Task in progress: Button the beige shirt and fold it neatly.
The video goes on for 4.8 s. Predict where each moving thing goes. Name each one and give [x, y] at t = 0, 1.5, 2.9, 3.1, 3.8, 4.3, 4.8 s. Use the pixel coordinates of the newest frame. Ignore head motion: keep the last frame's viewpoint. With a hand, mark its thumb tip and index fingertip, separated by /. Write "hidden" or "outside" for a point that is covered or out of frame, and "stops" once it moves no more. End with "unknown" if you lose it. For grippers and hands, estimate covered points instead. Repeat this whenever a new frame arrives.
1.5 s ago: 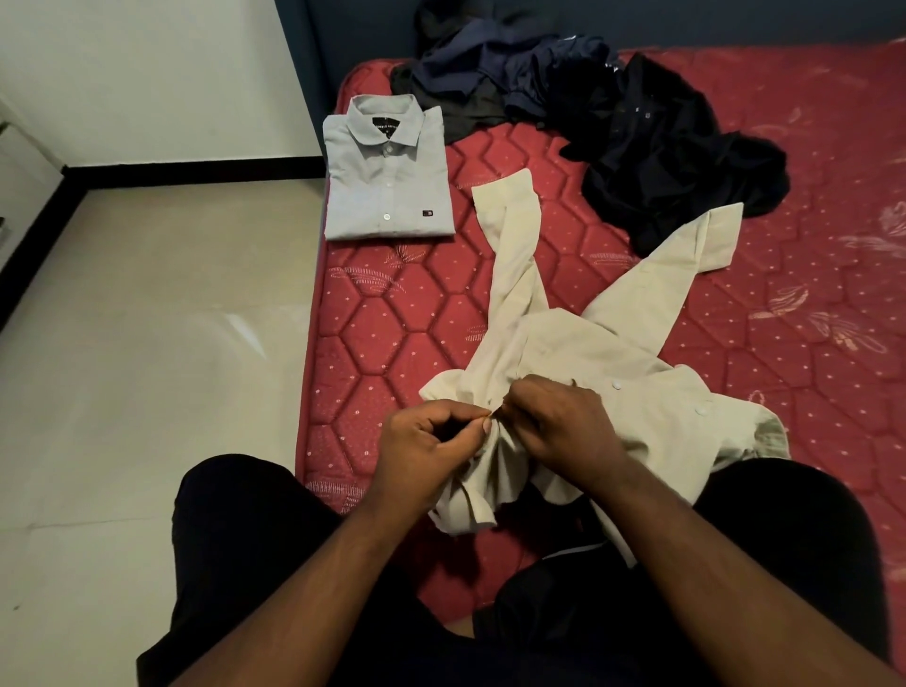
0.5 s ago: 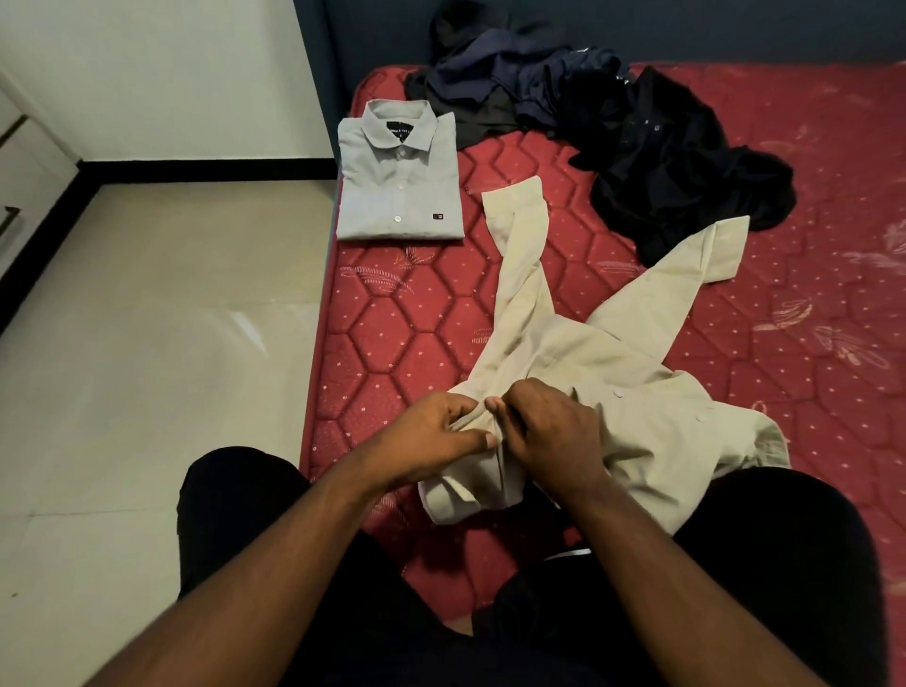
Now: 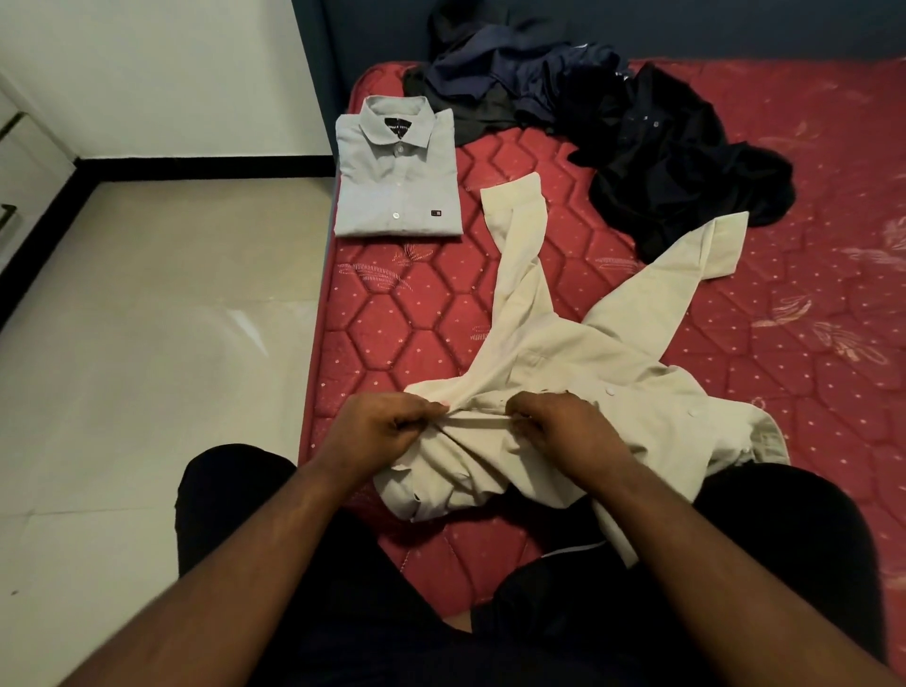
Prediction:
beige long-sleeved shirt: [573, 371] [583, 357] [561, 354] [560, 354] [533, 379] [553, 383] [558, 372]
left hand: [430, 421]/[444, 405] [516, 389]/[520, 388] [515, 420]/[524, 407] [504, 415]/[510, 401] [436, 402]/[447, 395] [498, 413]/[497, 415] [513, 389]/[516, 393]
right hand: [517, 422]/[510, 415] [534, 395]/[531, 400] [524, 416]/[530, 409] [515, 416]/[527, 416] [536, 416]/[539, 410] [518, 444]/[517, 437] [542, 431]/[545, 429]

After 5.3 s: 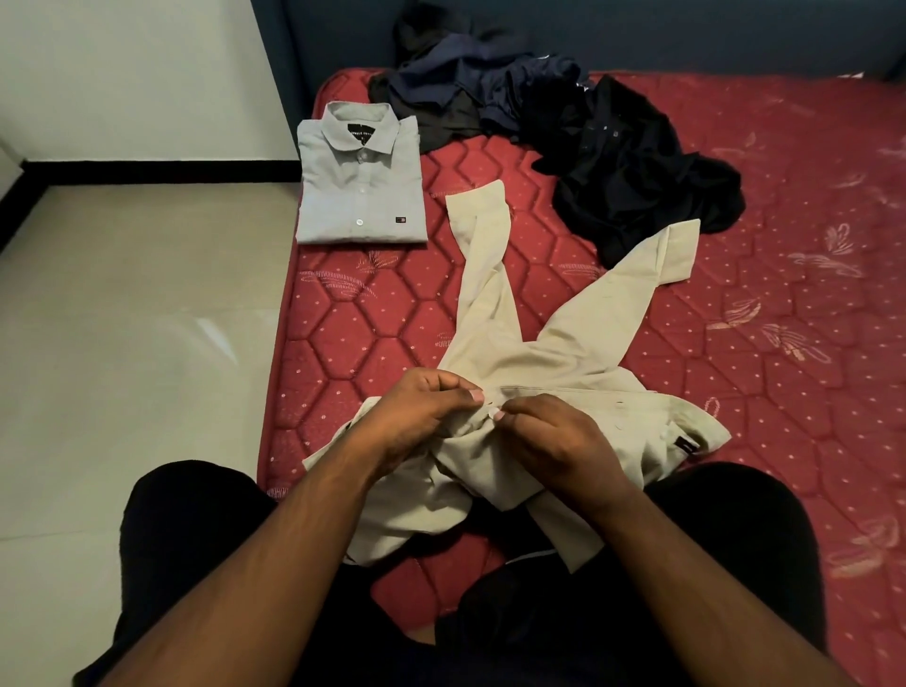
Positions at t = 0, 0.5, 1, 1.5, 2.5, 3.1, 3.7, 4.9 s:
beige long-sleeved shirt: [517, 380] [514, 375] [505, 375] [508, 378] [489, 375] [491, 379] [503, 402] [536, 445]
left hand: [482, 399]/[488, 403] [479, 418]/[488, 410] [486, 415]/[488, 405] [492, 427]/[493, 411] [479, 421]/[485, 410] [477, 422]/[491, 395] [438, 411]/[456, 400] [544, 412]/[551, 415]
right hand: [505, 418]/[501, 413] [499, 413]/[501, 419] [500, 411]/[501, 419] [505, 416]/[496, 409] [500, 415]/[492, 403] [506, 415]/[515, 423] [535, 437]/[533, 416] [564, 429]/[560, 431]

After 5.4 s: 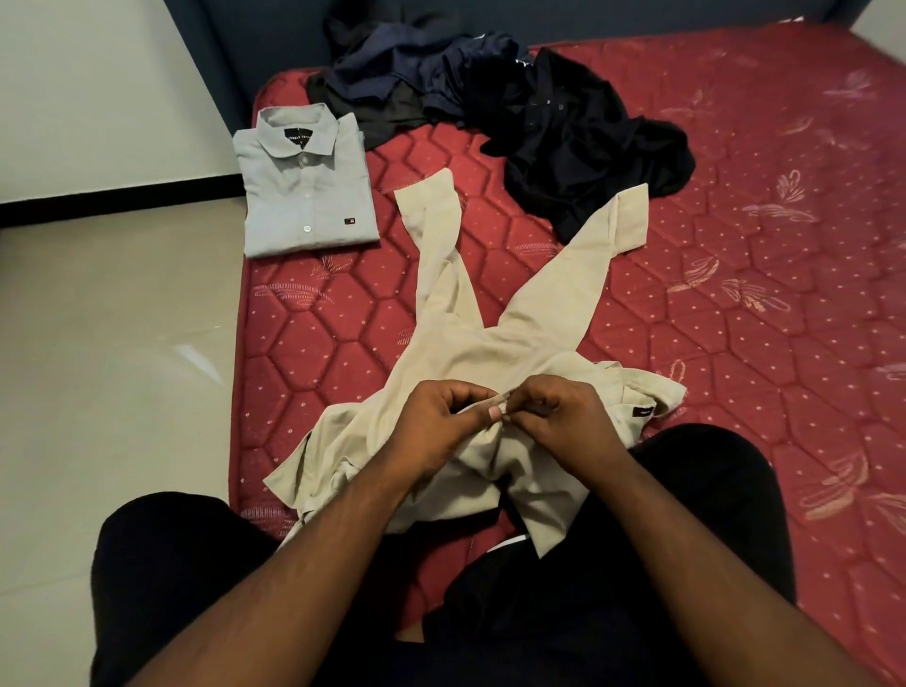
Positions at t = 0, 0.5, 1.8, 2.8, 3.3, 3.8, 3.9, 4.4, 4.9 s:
left hand: [499, 408]/[502, 404] [488, 400]/[479, 411] [488, 397]/[482, 400] [489, 389]/[488, 382] [501, 404]/[506, 386] [502, 404]/[509, 390] [500, 405]/[509, 392] [495, 414]/[497, 426] [520, 371]/[514, 362]
right hand: [509, 414]/[507, 404] [496, 404]/[499, 405] [507, 437]/[519, 432] [518, 403]/[511, 394] [523, 392]/[512, 391] [513, 406]/[506, 365] [513, 405]/[506, 388] [507, 404]/[513, 404] [545, 415]/[546, 418]

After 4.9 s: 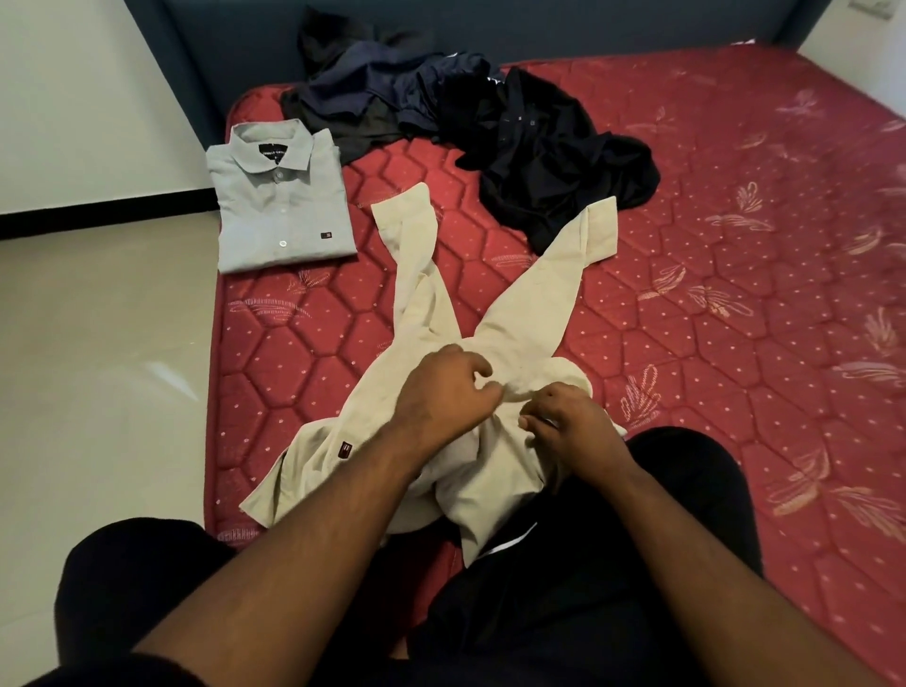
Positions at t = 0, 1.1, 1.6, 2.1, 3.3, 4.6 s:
beige long-sleeved shirt: [481, 439] [484, 423] [487, 429] [485, 437] [454, 419] [431, 257]
left hand: [497, 381]/[491, 372] [498, 365]/[505, 365] [513, 370]/[520, 372] [512, 388]/[519, 375] [411, 368]/[404, 374] [355, 359]/[369, 330]
right hand: [522, 424]/[524, 426] [558, 384]/[546, 380] [535, 382]/[533, 381] [518, 389]/[521, 382] [546, 351]/[553, 370] [523, 352]/[515, 337]

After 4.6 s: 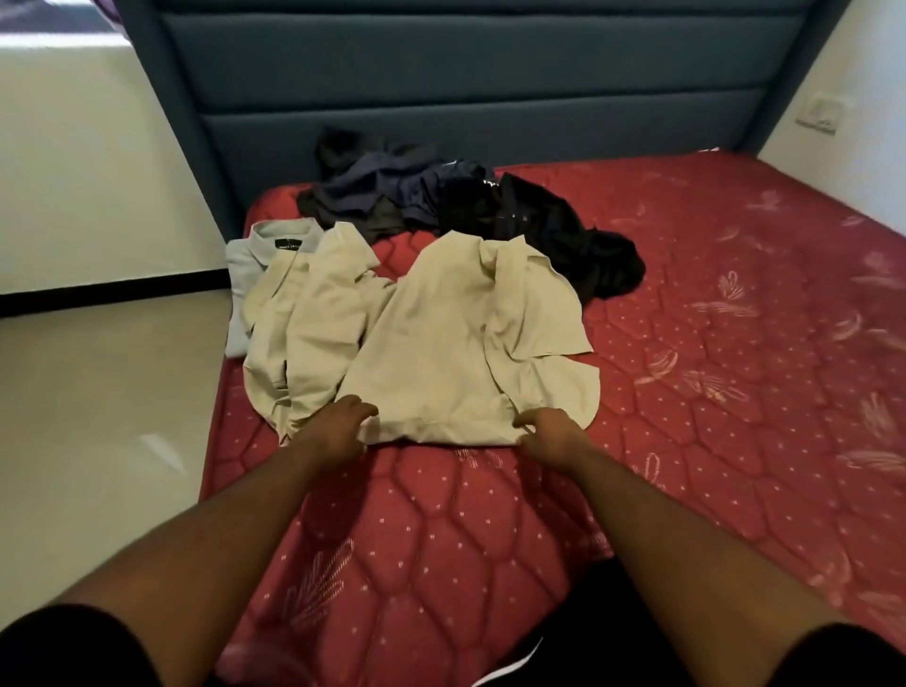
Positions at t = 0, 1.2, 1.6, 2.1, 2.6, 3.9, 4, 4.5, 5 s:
beige long-sleeved shirt: [432, 347] [443, 340] [406, 158] [373, 403] outside [446, 372] [449, 374] [447, 379] [435, 372]
left hand: [354, 449]/[369, 418] [319, 415]/[320, 402] [204, 48]/[213, 34] [182, 314]/[149, 297] outside [314, 502]/[271, 502] [323, 498]/[284, 480] [282, 429]/[261, 433] [246, 429]/[233, 441]
right hand: [523, 442]/[515, 426] [621, 394]/[621, 392] [709, 119]/[664, 88] [657, 297]/[642, 315] outside [639, 472]/[645, 434] [584, 471]/[571, 424] [534, 473]/[520, 437] [568, 465]/[546, 421]

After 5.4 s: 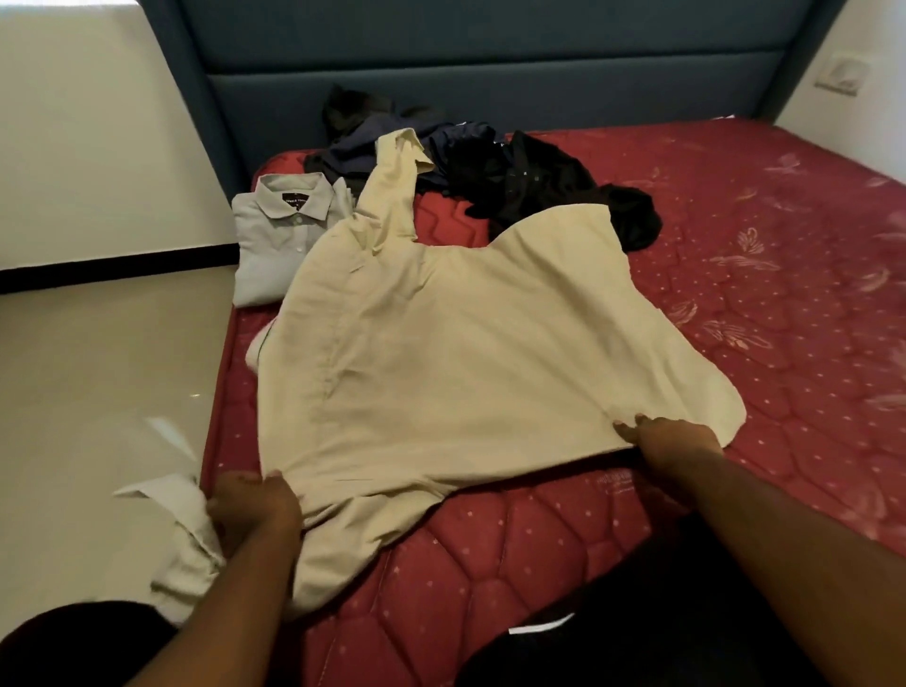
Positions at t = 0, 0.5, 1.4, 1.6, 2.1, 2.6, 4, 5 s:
beige long-sleeved shirt: [453, 368] [453, 345] [460, 344] [468, 342] [463, 325] [474, 339] [472, 359] [475, 298]
left hand: [274, 479]/[251, 484] [531, 416]/[522, 375] [545, 455]/[536, 406] [575, 431]/[567, 383] [543, 365]/[534, 349] [444, 273]/[437, 251] [433, 518]/[399, 454] [230, 377]/[183, 401]
right hand: [643, 446]/[612, 416] [718, 411]/[733, 401] [772, 419]/[802, 403] [592, 385]/[587, 359] [643, 331]/[647, 339] [575, 231]/[564, 220] [626, 483]/[603, 419] [518, 360]/[511, 343]

